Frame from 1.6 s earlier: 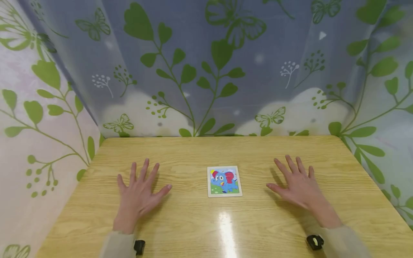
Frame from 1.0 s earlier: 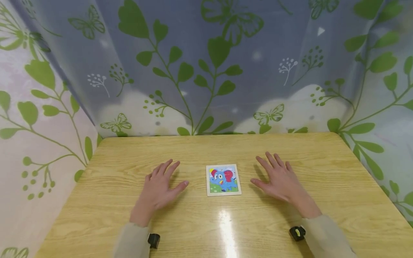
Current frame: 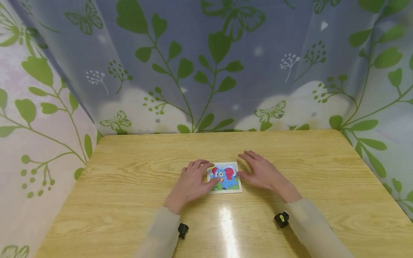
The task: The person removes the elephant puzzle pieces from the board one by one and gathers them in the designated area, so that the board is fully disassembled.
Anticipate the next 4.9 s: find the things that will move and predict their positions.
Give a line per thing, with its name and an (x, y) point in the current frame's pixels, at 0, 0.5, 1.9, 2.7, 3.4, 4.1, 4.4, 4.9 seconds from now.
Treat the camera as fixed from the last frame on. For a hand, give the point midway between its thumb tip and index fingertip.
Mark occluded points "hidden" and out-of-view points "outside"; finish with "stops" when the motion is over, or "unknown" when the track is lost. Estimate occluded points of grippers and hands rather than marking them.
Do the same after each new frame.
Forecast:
left hand: (216, 170) (225, 171) stops

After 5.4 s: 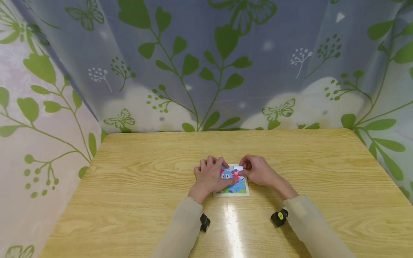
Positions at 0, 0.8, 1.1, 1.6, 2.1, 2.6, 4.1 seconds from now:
white and red corner puzzle piece: (238, 170) (237, 170) (238, 169) (251, 166) (263, 164) (273, 161) (267, 153)
right hand: (239, 167) (238, 167) (240, 166) (251, 163) (263, 162) (272, 158) (267, 151)

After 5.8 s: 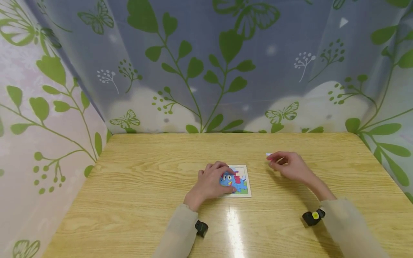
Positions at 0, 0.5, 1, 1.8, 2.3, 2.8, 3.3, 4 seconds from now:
right hand: (266, 161) (258, 166) (251, 171) (242, 177) stops

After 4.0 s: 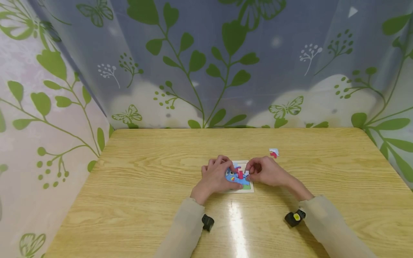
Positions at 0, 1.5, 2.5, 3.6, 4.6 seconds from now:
red and blue edge puzzle piece: (243, 173) (243, 174) (252, 174) (278, 169) (289, 160)
right hand: (245, 173) (245, 171) (254, 171) (279, 166) (290, 157)

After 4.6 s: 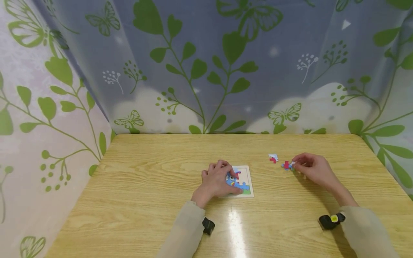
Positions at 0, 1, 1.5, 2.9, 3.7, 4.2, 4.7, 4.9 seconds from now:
right hand: (289, 162) (287, 155) (288, 154) (255, 178) (244, 185) stops

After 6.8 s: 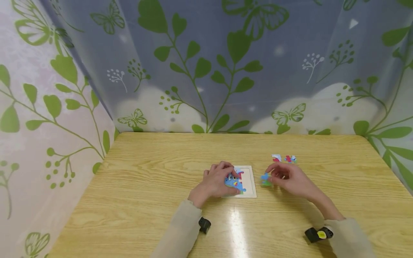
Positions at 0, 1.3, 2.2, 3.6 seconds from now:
blue and green corner puzzle piece: (267, 180) (304, 170) (306, 160) hidden
right hand: (264, 174) (300, 164) (301, 155) (273, 161)

